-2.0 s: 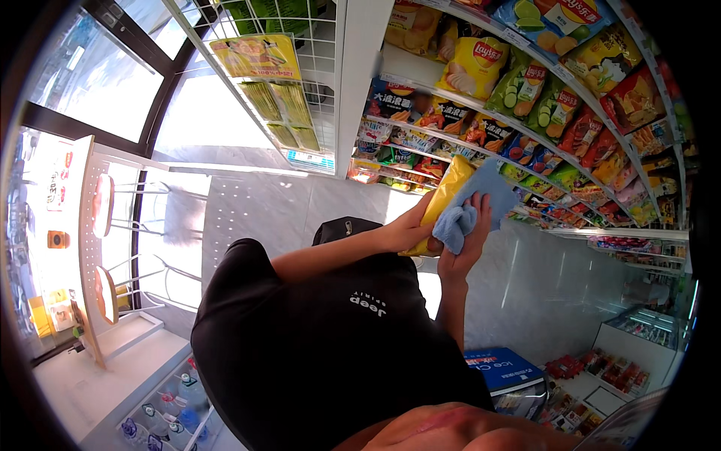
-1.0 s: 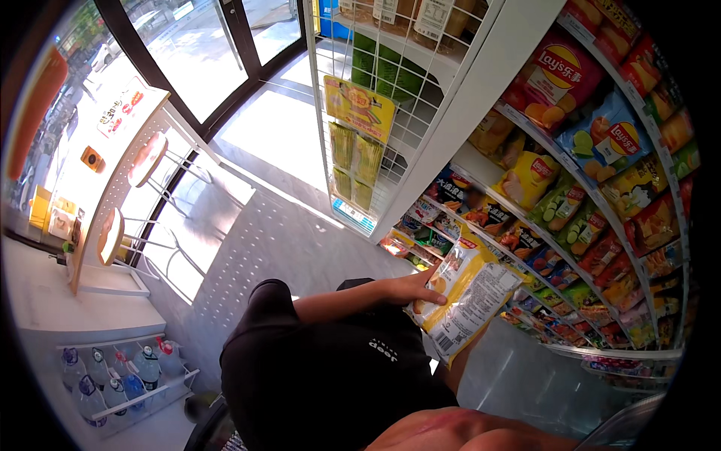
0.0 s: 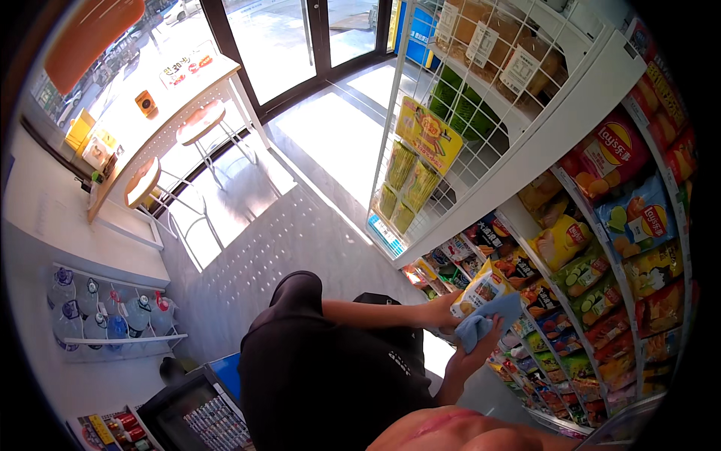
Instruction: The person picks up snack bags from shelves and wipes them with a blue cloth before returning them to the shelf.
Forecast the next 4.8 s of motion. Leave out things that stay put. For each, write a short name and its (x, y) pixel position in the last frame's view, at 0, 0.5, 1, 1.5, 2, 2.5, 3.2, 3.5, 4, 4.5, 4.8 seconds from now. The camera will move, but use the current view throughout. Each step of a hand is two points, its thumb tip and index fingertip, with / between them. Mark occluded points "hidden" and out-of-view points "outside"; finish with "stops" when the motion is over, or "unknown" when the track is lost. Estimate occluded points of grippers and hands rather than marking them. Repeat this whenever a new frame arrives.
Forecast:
yellow Lay's chip bag: (482, 295) (479, 285) (490, 313) (490, 295) (489, 274) (497, 286) (515, 335) (489, 327) (531, 249) (549, 212) (552, 212)
blue cloth: (489, 319) (484, 309) (487, 339) (492, 314) (489, 299) (479, 325) (487, 361) (481, 354) (493, 385) (473, 374) (474, 360)
left hand: (468, 325)/(470, 295) (466, 316)/(468, 284) (471, 336)/(480, 302) (466, 346)/(489, 315) (464, 325)/(479, 272) (471, 294)/(474, 291) (477, 323)/(497, 310) (459, 329)/(480, 296) (504, 254)/(504, 232) (531, 218)/(525, 173) (539, 215)/(544, 173)
right hand: (471, 330)/(497, 317) (465, 323)/(486, 306) (470, 348)/(493, 340) (472, 328)/(496, 308) (469, 322)/(481, 301) (446, 336)/(466, 322) (486, 361)/(494, 346) (478, 348)/(471, 329) (502, 405)/(504, 390) (485, 390)/(487, 373) (489, 374)/(489, 361)

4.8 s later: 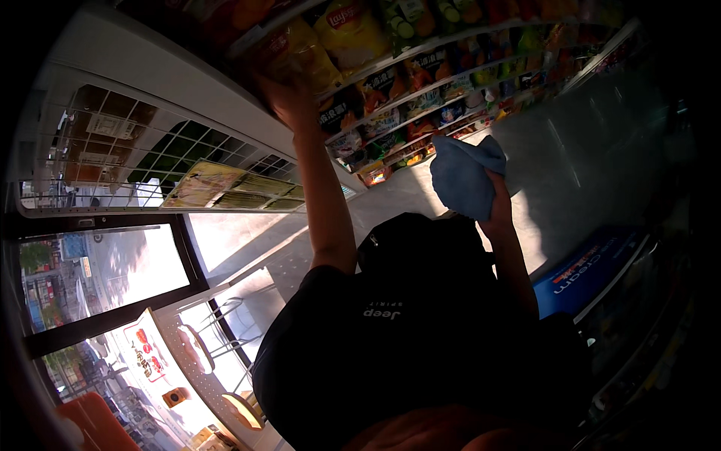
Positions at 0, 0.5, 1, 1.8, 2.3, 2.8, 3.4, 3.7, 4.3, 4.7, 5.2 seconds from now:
yellow Lay's chip bag: (293, 59) (279, 64) (282, 69) stops
yellow Lay's bag with black top: (351, 34) (351, 34) (347, 36) (336, 41) (337, 74) (444, 136) (429, 136) (443, 125) (460, 122) (444, 134) (446, 166)
blue cloth: (466, 176) (461, 180) (469, 190) (498, 148) (503, 120) (486, 119) (467, 136) (474, 117) (477, 107) (460, 98) (458, 128)
left hand: (306, 64)/(253, 55) (317, 74)/(287, 56) (356, 64)/(309, 48) (343, 64)/(305, 57) (345, 103)/(310, 96) (443, 172)/(438, 155) (447, 155)/(444, 151) (459, 139)/(455, 132) (493, 139)/(458, 116) (480, 150)/(447, 122) (481, 185)/(448, 137)
right hand: (489, 166)/(475, 156) (481, 171)/(466, 162) (489, 182)/(473, 175) (514, 135)/(497, 130) (517, 104)/(499, 103) (498, 103)/(481, 104) (486, 164)/(468, 140) (489, 134)/(473, 113) (491, 132)/(472, 107) (469, 129)/(450, 103) (462, 159)/(449, 135)

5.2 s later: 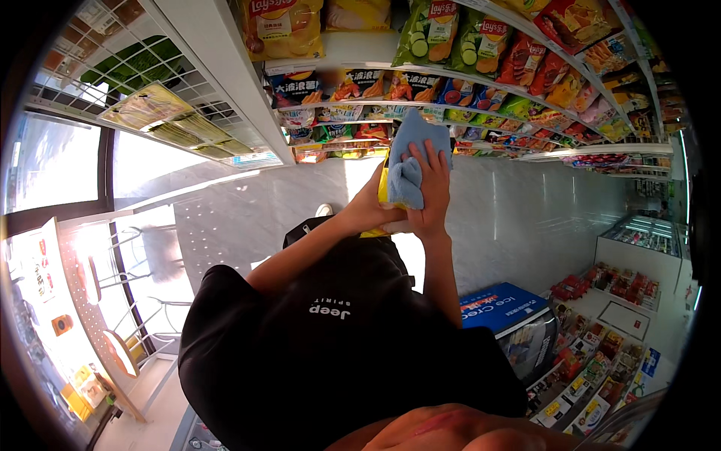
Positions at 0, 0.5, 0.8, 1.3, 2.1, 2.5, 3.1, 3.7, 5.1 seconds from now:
yellow Lay's bag with black top: (388, 183) (406, 176) (420, 195) (412, 171) (411, 150) (403, 155) (394, 168) (421, 170) (472, 197)
blue cloth: (417, 156) (430, 192) (457, 194) (445, 182) (457, 189) (438, 197) (430, 197) (468, 180) (496, 175)
left hand: (411, 214)/(401, 157) (408, 208)/(404, 166) (420, 226)/(425, 181) (405, 170)/(414, 168) (402, 169)/(402, 159) (399, 181)/(402, 166) (399, 190)/(396, 173) (430, 195)/(418, 181) (467, 208)/(457, 183)
right hand: (406, 185)/(405, 158) (422, 215)/(428, 188) (449, 215)/(461, 191) (431, 210)/(436, 188) (461, 230)/(458, 205) (443, 239)/(438, 218) (432, 236)/(430, 211) (460, 208)/(464, 177) (492, 187)/(473, 179)

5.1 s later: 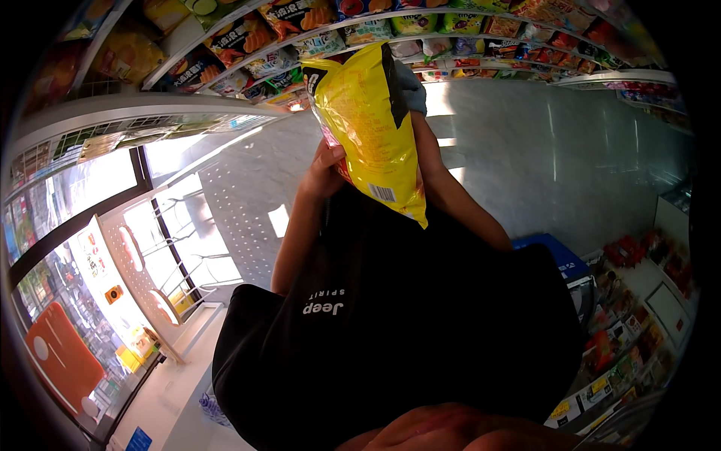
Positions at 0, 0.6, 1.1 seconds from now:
yellow Lay's bag with black top: (366, 130) (356, 109) (363, 94)
blue cloth: (410, 90) (403, 81) (358, 105)
left hand: (339, 149)/(354, 114) (377, 134)/(352, 104) (376, 146)/(353, 113)
right hand: (398, 110)/(372, 104) (391, 127)/(389, 85) (357, 150)/(338, 116)

